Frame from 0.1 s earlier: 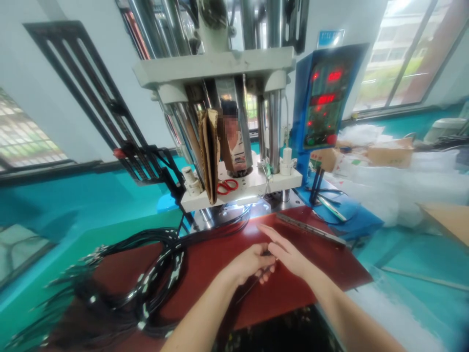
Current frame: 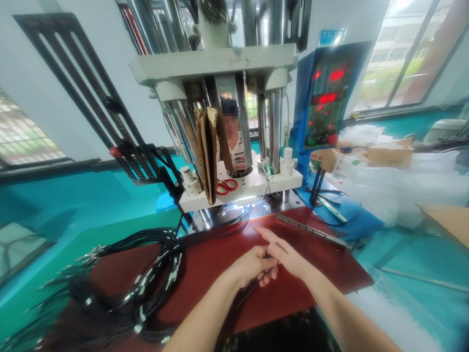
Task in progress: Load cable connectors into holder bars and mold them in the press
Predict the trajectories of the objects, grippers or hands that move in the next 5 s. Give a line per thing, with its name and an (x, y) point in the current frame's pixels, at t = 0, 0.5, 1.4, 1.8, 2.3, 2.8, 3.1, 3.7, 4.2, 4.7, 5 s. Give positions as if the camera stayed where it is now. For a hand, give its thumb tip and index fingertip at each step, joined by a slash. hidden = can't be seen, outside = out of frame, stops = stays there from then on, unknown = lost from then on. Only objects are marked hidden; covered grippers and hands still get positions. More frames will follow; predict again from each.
black cable bundle with bare metal connectors: (238, 300) (236, 306) (212, 317) (200, 321) (209, 321) (206, 321) (205, 321) (201, 326) (202, 323) (195, 328) (202, 323)
long metal holder bar: (313, 231) (308, 232) (272, 243) (275, 241) (277, 243) (274, 245) (274, 250) (277, 261) (269, 253) (273, 253) (275, 255)
left hand: (280, 258)/(277, 264) (272, 255)/(270, 261) (279, 266)/(282, 273) (270, 248)/(267, 253) (283, 258)/(278, 264) (282, 258)/(280, 264) (272, 251)/(273, 258) (274, 260)/(280, 262) (278, 262)/(275, 269) (271, 254)/(269, 262) (279, 266)/(277, 271)
right hand: (267, 246)/(256, 228) (333, 246)/(325, 244) (281, 250)/(274, 255) (285, 244)/(277, 244) (287, 250)/(280, 242) (282, 250)/(274, 245) (280, 256)/(279, 260) (298, 215)/(298, 221) (283, 217)/(282, 223) (291, 285)/(295, 294) (297, 290)/(295, 295)

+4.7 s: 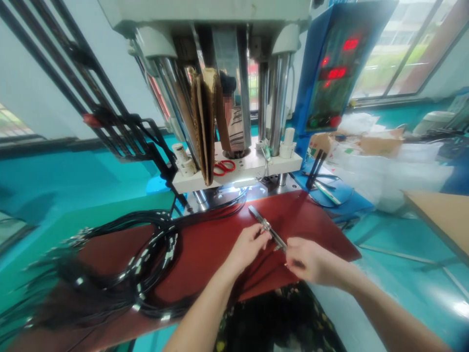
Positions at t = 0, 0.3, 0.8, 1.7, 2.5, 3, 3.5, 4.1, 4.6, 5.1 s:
black cable bundle with bare metal connectors: (194, 300) (202, 296) (213, 292) (220, 287) (240, 280) (242, 279) (246, 271) (246, 275) stops
long metal holder bar: (272, 233) (273, 235) (278, 240) (277, 237) (274, 230) (276, 230) (275, 230) stops
left hand: (270, 234)/(268, 241) (277, 244)/(275, 249) (284, 258)/(282, 257) (279, 251)/(278, 253) (269, 234)/(268, 240) (272, 235)/(271, 242) (266, 225)/(264, 231) (260, 222)/(257, 226) (269, 236)/(267, 238) (266, 222)/(264, 225)
right hand: (289, 261)/(292, 268) (293, 265)/(291, 269) (298, 265)/(292, 251) (294, 259)/(289, 253) (289, 249)/(284, 245) (288, 249)/(284, 246) (285, 249)/(281, 244) stops

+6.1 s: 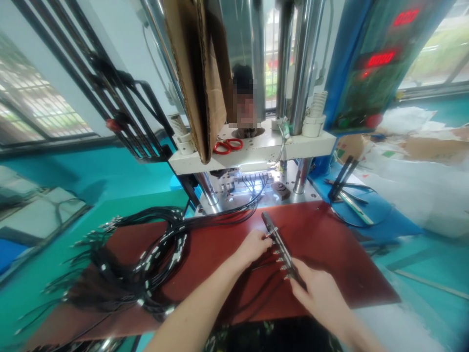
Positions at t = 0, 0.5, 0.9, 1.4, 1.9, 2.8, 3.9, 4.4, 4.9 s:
black cable bundle with bare metal connectors: (249, 293) (249, 295) (248, 294) (249, 293) (249, 293) (251, 294) (249, 249) stops
left hand: (271, 242)/(269, 248) (267, 229)/(266, 238) (267, 239)/(264, 247) (268, 237)/(268, 245) (271, 239)/(268, 241) (265, 236)/(266, 241) (253, 212)/(247, 207) (253, 211)/(247, 206) (256, 222)/(249, 214)

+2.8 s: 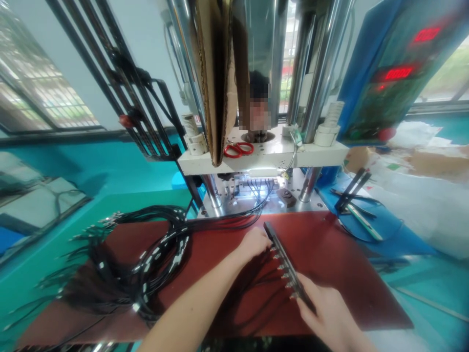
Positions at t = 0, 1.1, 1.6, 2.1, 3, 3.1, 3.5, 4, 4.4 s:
black cable bundle with bare metal connectors: (253, 305) (251, 256) stops
black cable bundle with molded plugs: (238, 219) (237, 220) (237, 218) (244, 222) outside outside (310, 349) (312, 323) outside
long metal holder bar: (288, 265) (283, 257) stops
long metal holder bar: (257, 181) hidden hidden (261, 183) (288, 213) (324, 211) (365, 270) (353, 277) (369, 293)
left hand: (269, 244)/(269, 249) (258, 218)/(252, 212) (258, 217)/(252, 211) (260, 229)/(253, 220) (322, 344)/(317, 340) outside (327, 316)/(330, 334) (332, 307)/(330, 322) outside

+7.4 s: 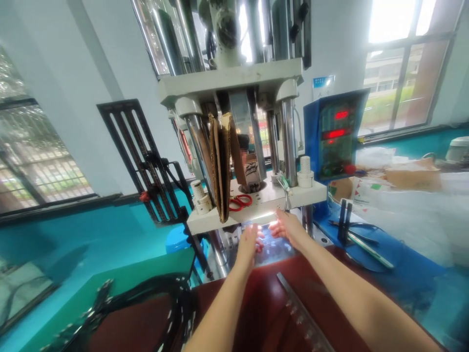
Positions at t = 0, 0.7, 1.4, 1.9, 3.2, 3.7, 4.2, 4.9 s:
black cable bundle with bare metal connectors: (267, 323) (267, 323) (267, 323) (267, 323) (266, 291) (256, 266) (262, 273) (263, 278)
long metal holder bar: (304, 316) (304, 316) (304, 316) (304, 316) hidden hidden (261, 234) (263, 234)
left hand: (257, 224)/(260, 232) (265, 218)/(266, 228) (264, 217)/(265, 228) outside/(254, 304) (284, 296)/(279, 287) (267, 265)/(264, 261) (254, 246)/(255, 236) (255, 239)/(261, 226)

